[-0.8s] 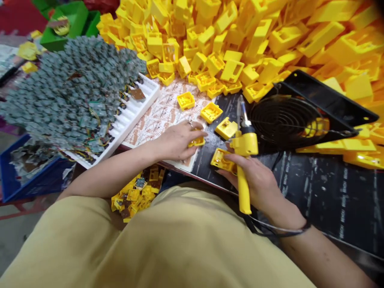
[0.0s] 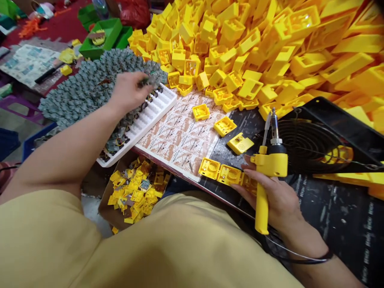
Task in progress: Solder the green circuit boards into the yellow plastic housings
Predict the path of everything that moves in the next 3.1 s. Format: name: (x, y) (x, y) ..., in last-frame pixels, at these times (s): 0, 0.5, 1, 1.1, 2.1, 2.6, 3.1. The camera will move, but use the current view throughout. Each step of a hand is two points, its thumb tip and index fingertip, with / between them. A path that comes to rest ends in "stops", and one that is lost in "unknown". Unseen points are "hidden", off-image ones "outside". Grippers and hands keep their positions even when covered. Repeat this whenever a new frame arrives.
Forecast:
yellow soldering gun: (269, 166) (265, 150) (300, 154) (300, 151) (268, 191) (257, 206) (258, 207)
green circuit board: (146, 82) (224, 162) (237, 160) (236, 159) hidden hidden hidden
left hand: (160, 85)/(154, 88) (220, 171)/(230, 159) (218, 175)/(238, 152) (219, 171)/(240, 148) (199, 161)/(199, 162) (198, 166)/(198, 167) (200, 166)/(197, 166)
right hand: (237, 184)/(245, 169) (225, 174)/(237, 162) (242, 166)/(272, 161) (241, 166)/(273, 160) unknown

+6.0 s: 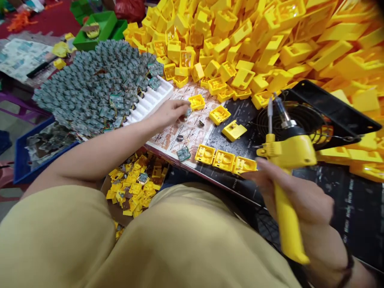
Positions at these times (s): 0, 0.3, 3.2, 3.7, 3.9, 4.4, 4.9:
yellow soldering gun: (287, 156) (260, 152) (269, 183) (287, 187) (283, 177) (275, 160) (268, 158)
yellow plastic housing: (224, 161) (224, 161) (222, 158) (222, 158) (221, 158) (222, 157) (155, 177)
green circuit board: (187, 113) (179, 126) hidden hidden hidden (200, 156) hidden
left hand: (186, 111)/(191, 110) (182, 132)/(185, 122) (215, 146)/(211, 150) (215, 147)/(210, 149) (214, 147)/(209, 149) (217, 143)/(216, 142) (183, 166)/(198, 147)
right hand: (256, 179)/(248, 166) (237, 176)/(238, 166) (274, 200)/(275, 198) (277, 204)/(282, 199) unknown

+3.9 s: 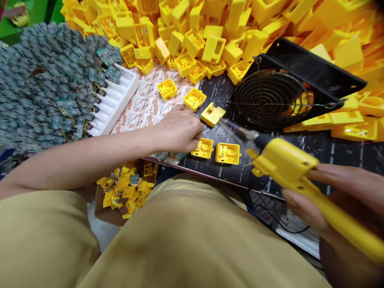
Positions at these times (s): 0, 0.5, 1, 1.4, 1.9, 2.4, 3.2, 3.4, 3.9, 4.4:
yellow soldering gun: (262, 162) (254, 143) (247, 141) (264, 141) (256, 136) (232, 132) (329, 141) (250, 133) (230, 132) (252, 136)
yellow plastic housing: (203, 148) (202, 148) (130, 189) hidden hidden hidden hidden hidden hidden hidden
yellow plastic housing: (212, 114) (212, 114) (212, 114) (218, 122) (201, 133) (211, 147) (252, 149) (223, 148) (212, 147) (214, 147)
yellow plastic housing: (194, 98) (194, 98) (194, 98) (194, 98) (194, 98) (198, 97) (194, 113) (192, 131) (194, 142) (194, 142)
yellow plastic housing: (167, 89) (167, 89) (167, 89) (167, 89) (167, 89) (167, 89) (167, 89) (167, 89) (169, 99) (172, 143)
left hand: (192, 139)/(189, 141) (193, 135)/(193, 133) (161, 168)/(173, 144) (217, 132)/(222, 118) (203, 135)/(203, 117) (198, 111)/(204, 95) (200, 130)/(209, 111) (194, 141)/(201, 121) (168, 107)/(174, 90) (131, 86)/(139, 78)

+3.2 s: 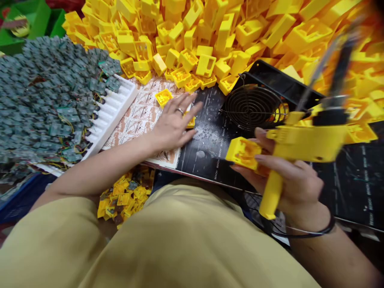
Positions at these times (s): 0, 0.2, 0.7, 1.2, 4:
yellow soldering gun: (303, 144) (240, 138) (223, 137) (242, 141) (217, 172)
yellow plastic housing: hidden hidden hidden (225, 158) (234, 154)
yellow plastic housing: (243, 152) (217, 152) (206, 152) (215, 150) (215, 150)
yellow plastic housing: (190, 121) (189, 137) (190, 148) stops
yellow plastic housing: (164, 98) (164, 98) (166, 108) (170, 149) (182, 150)
left hand: (195, 136)/(203, 119) (190, 146)/(196, 127) (165, 115)/(171, 99) (130, 96)/(138, 88) (171, 152)/(171, 155)
right hand: (235, 168)/(248, 155) (217, 163)/(218, 153) (211, 162)/(209, 151) (216, 160)/(216, 146) (223, 181)/(220, 167)

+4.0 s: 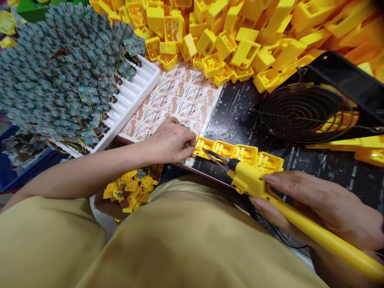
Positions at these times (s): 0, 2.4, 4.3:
yellow soldering gun: (252, 181) (250, 172) hidden
left hand: (190, 147)/(189, 150) (194, 138)/(194, 142) (206, 146)/(220, 151)
right hand: (256, 192)/(260, 177) (255, 183)/(262, 189) unknown

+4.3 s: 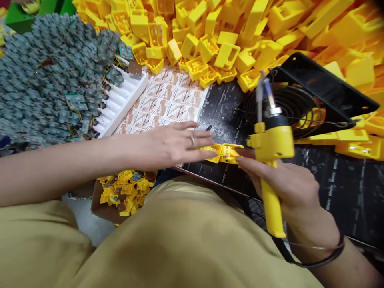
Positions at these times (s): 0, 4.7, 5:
yellow soldering gun: hidden (306, 169) (277, 147)
yellow plastic housing: (211, 152) (204, 149) (201, 148)
left hand: (191, 147)/(206, 151) (201, 139)/(198, 141) (210, 140)/(208, 131)

